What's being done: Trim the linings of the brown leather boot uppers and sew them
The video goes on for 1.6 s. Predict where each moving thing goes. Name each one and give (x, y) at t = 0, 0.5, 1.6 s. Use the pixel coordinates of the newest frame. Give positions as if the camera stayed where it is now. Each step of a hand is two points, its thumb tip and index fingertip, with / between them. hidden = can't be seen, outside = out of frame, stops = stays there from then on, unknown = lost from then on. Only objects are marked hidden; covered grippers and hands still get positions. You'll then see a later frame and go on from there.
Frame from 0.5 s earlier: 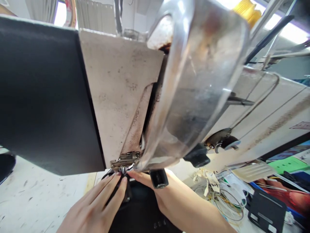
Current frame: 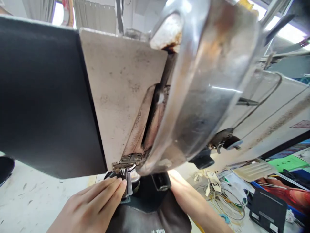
dark brown leather boot upper: (148, 216) (144, 219) (124, 214)
left hand: (108, 199)/(127, 185) (102, 188)/(127, 183) (99, 211)/(120, 192)

